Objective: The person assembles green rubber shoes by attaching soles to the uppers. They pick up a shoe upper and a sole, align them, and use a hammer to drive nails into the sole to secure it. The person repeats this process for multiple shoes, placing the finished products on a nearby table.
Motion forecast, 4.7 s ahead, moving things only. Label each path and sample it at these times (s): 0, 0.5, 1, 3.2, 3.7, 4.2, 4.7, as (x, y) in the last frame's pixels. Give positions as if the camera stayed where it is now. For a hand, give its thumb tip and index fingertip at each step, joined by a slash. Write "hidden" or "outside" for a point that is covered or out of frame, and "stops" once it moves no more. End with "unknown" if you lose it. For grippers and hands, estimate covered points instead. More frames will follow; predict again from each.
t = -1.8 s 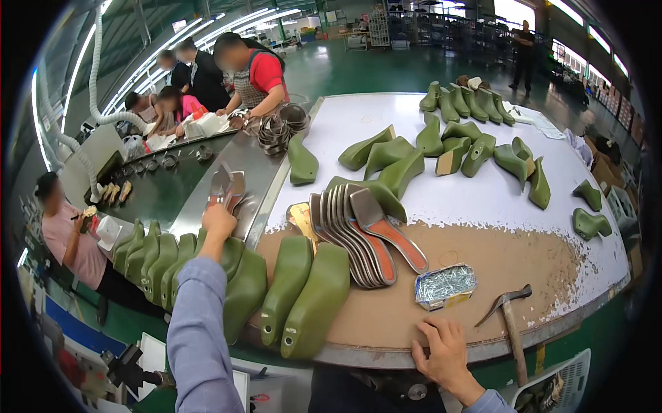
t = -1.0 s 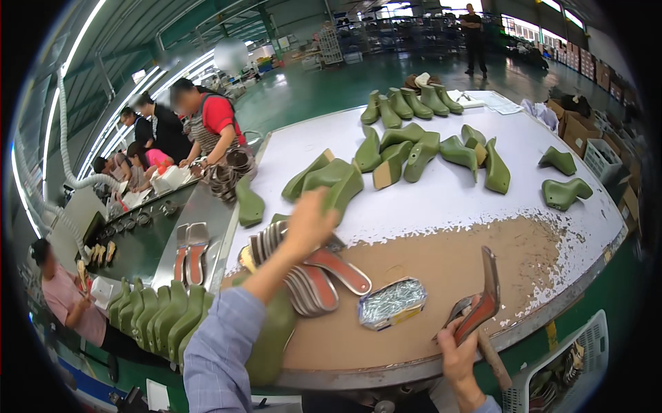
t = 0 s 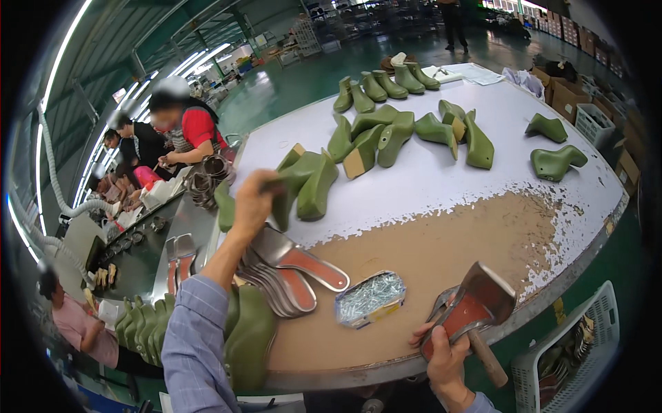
wooden-handled hammer: (480, 346) (480, 346) (480, 346) (474, 388) outside (482, 406) outside
orange and grey insole: (471, 310) (354, 320) (307, 410) outside outside (346, 409) (348, 408)
green shoe last: (281, 198) (302, 382) (292, 397) (286, 410) (280, 408) outside outside
left hand: (281, 189)/(277, 177) (279, 309)/(290, 284) (227, 365)/(228, 339) (366, 410)/(367, 405) (373, 411)/(371, 405) outside/(358, 394) outside/(353, 396)
right hand: (438, 329)/(427, 325) (355, 410)/(341, 361) outside/(350, 390) outside/(494, 390) outside outside/(494, 406) outside

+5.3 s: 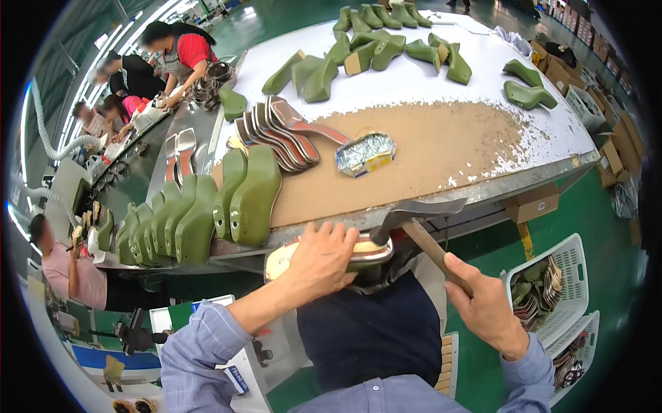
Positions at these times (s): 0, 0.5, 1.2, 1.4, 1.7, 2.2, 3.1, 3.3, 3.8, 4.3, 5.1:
wooden-handled hammer: (426, 243) (451, 234) (474, 178) (467, 173) (469, 183) stops
green shoe last: (362, 266) (362, 270) (334, 195) (291, 198) (306, 200) (299, 169) (301, 182) stops
orange and grey insole: (308, 125) (308, 125) (308, 125) (308, 125) (308, 125) (338, 56) (391, 66) (423, 64) (311, 265) (338, 267) (283, 260)
green shoe last: (320, 81) (320, 81) (320, 81) (320, 81) (320, 81) (320, 81) (354, 91) (392, 114) (318, 246) (340, 248) (359, 247)
left hand: (352, 273)/(350, 239) (351, 273)/(346, 243) (339, 236)/(315, 186) (286, 234)/(261, 223) (301, 241)/(281, 234) (297, 190)/(275, 169) (359, 137)/(326, 105) (342, 216)/(327, 171) (240, 185)/(240, 161) (371, 147)/(371, 146) (368, 231)/(367, 220)
right hand: (447, 290)/(454, 258) (456, 287)/(472, 257) (491, 214)/(489, 190) (481, 209)/(480, 187) (382, 158)/(382, 147) (356, 93)/(354, 82) (391, 113)/(383, 117) (376, 181)/(389, 141) (372, 274)/(346, 233) (370, 277)/(347, 240) (375, 273)/(362, 247)

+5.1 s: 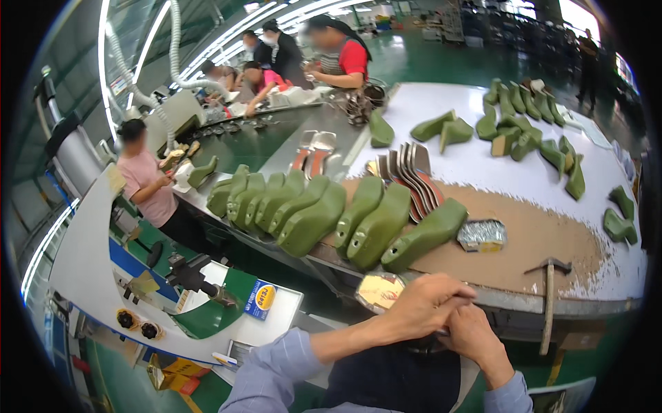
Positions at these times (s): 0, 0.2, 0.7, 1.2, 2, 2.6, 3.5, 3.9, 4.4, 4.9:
wooden-handled hammer: (549, 294) (549, 294) (545, 283) (553, 298) (519, 333) (525, 341) (497, 330) (491, 348) (482, 335) (507, 319)
orange and grey insole: (385, 294) (406, 298) (427, 303) (424, 305) (421, 311) (446, 321) (443, 319) (442, 320) (435, 321) (437, 317)
green shoe last: (447, 308) (453, 310) (469, 314) (470, 318) (469, 319) (463, 314) (438, 331) stops
left hand: (462, 300)/(465, 291) (446, 305)/(446, 298) (444, 318)/(448, 315) (444, 320)/(447, 316) (447, 321)/(451, 316) (428, 334)/(444, 299) (429, 334)/(444, 305) (434, 333)/(449, 305) (431, 332)/(444, 305) (422, 330)/(438, 299)
right hand: (439, 336)/(441, 311) (438, 337)/(448, 304) (538, 329)/(548, 304) (538, 351)/(553, 326) (503, 386)/(523, 361) (513, 378)/(519, 361) (491, 380)/(507, 354) (491, 384)/(509, 367) (477, 378)/(490, 360) (503, 352)/(514, 334)

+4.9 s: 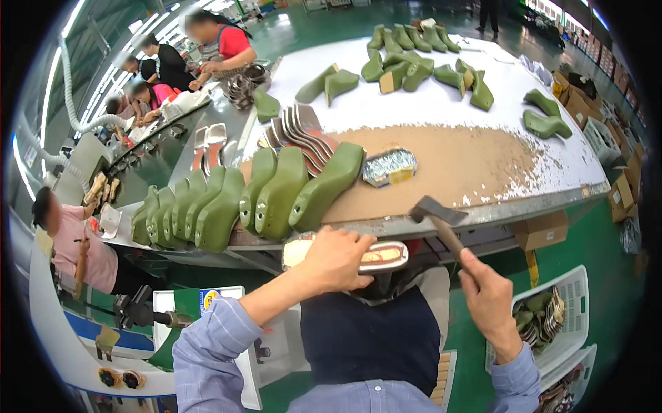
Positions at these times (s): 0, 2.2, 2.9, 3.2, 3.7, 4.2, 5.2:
green shoe last: (378, 268) (281, 117) hidden hidden hidden hidden hidden
pair of green shoe lasts: (146, 217) (146, 217) (150, 217) (137, 221) (126, 207) (126, 213) (126, 213)
pair of green shoe lasts: (170, 214) (170, 214) (170, 214) (170, 214) (170, 214) (169, 226) (143, 224)
left hand: (366, 277)/(369, 240) (149, 203)/(141, 201) (153, 231)/(139, 229) (139, 227)/(126, 232) (133, 205)/(125, 212) (171, 232)/(159, 238) (184, 231)/(169, 230)
right hand: (462, 273)/(464, 251) (246, 164)/(248, 149) (252, 131)/(259, 122) (251, 146)/(259, 135) stops

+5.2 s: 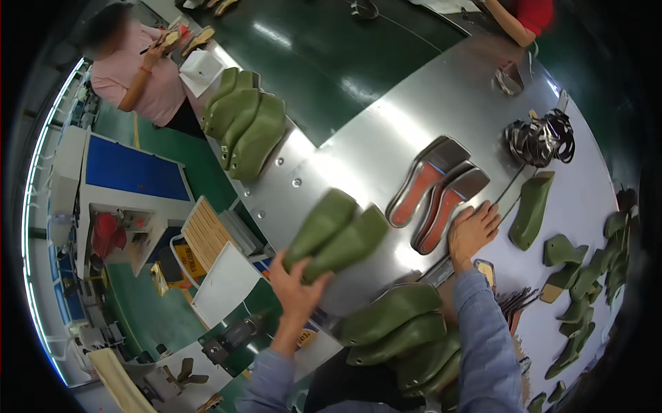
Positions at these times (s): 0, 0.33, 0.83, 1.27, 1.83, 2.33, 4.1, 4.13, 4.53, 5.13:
green shoe last: (472, 393) (472, 393) (472, 393) (472, 393) (472, 393) (486, 376) (402, 317) stops
green shoe last: hidden hidden hidden hidden hidden (483, 382) (431, 329) stops
pair of green shoe lasts: (336, 235) (292, 174) (354, 254) stops
pair of green shoe lasts: (395, 324) (395, 324) (373, 281) (392, 298) stops
pair of green shoe lasts: (432, 370) (432, 370) (432, 370) (432, 370) (390, 300) (361, 280) hidden hidden hidden hidden
stack of orange and grey insoles: (515, 312) (515, 312) (515, 312) (515, 312) (515, 312) (515, 312) (517, 345) (516, 345) (507, 342) (504, 338)
yellow-backed insole: (484, 274) (484, 274) (484, 274) (484, 274) (484, 274) (484, 274) (528, 342) (526, 343) (521, 340) (522, 338)
small stack of orange and grey insoles: (448, 208) (448, 208) (448, 208) (448, 208) (448, 208) (448, 208) (448, 208) (448, 208) (436, 191) (449, 164)
small stack of orange and grey insoles: (423, 181) (423, 181) (423, 181) (423, 181) (423, 181) (423, 181) (423, 181) (423, 181) (423, 181) (434, 166)
orange and grey insole: hidden hidden hidden hidden hidden hidden (512, 313) (518, 309) (458, 190) (461, 162)
left hand: (327, 275)/(306, 260) (307, 240)/(287, 223) (348, 315)/(339, 296) (421, 384)/(421, 368) (365, 330)/(359, 318) (474, 391)/(468, 355) (481, 326)/(497, 304) (485, 318)/(500, 295) (429, 224)/(426, 183) (432, 194)/(424, 156)

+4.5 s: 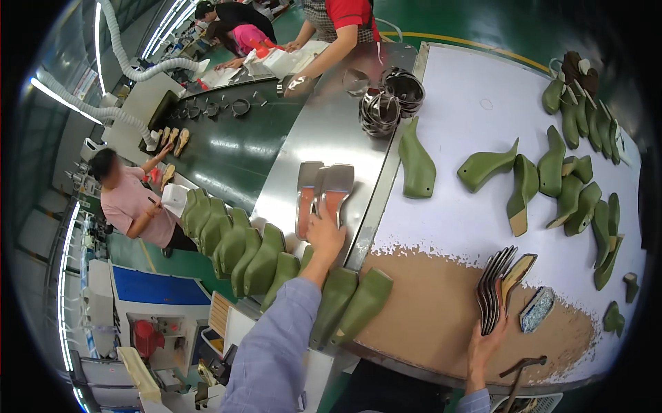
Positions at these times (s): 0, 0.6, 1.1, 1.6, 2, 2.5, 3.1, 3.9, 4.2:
stack of orange and grey insoles: (494, 289) (491, 288) (485, 300) (482, 308) stops
yellow-backed insole: (514, 279) (515, 276) (499, 294) hidden hidden hidden hidden hidden hidden
small stack of orange and grey insoles: (331, 201) (332, 178) (451, 292) (439, 304) stops
small stack of orange and grey insoles: (306, 198) (324, 186) (434, 271) (456, 274) stops
orange and grey insole: (336, 191) (334, 171) (457, 298) (448, 305) hidden hidden hidden hidden hidden
green shoe last: (416, 162) (416, 162) (416, 162) (435, 147) (514, 173) (549, 207) stops
green shoe last: (486, 167) (486, 167) (486, 167) (486, 167) (538, 189) (566, 209) stops
green shoe last: (521, 191) (521, 191) (521, 191) (525, 186) (553, 252) stops
green shoe last: (552, 165) (552, 165) (552, 165) (552, 165) (552, 165) (556, 178) (570, 199) (573, 210) (566, 210)
green shoe last: (578, 167) (578, 167) (578, 167) (578, 167) (584, 169) (587, 186) (591, 219) (589, 232) (588, 240)
green shoe last: (613, 217) (613, 217) (613, 217) (613, 217) (613, 217) (621, 228) (596, 291) stops
green shoe last: (613, 319) (613, 319) (613, 319) (613, 319) (613, 319) (613, 319) (615, 316) (598, 334) (598, 334)
green shoe last: (630, 287) (630, 287) (630, 287) (630, 287) (630, 287) (630, 287) (630, 287) (625, 291) (617, 303)
left hand: (341, 227)/(317, 200) (332, 206)/(314, 184) (438, 321)/(422, 287) (456, 155)/(425, 130) (522, 210)/(513, 184) (574, 168)/(555, 142) (578, 227)/(580, 206) (573, 238)/(581, 219) (574, 247)/(579, 226)
right hand: (481, 324)/(504, 308) (478, 325)/(502, 307) (469, 330)/(495, 313) (532, 232)/(529, 209) (571, 167)/(574, 159) (611, 211)/(612, 215) (624, 299)/(626, 301) (619, 300)/(628, 284) (613, 311)/(622, 299)

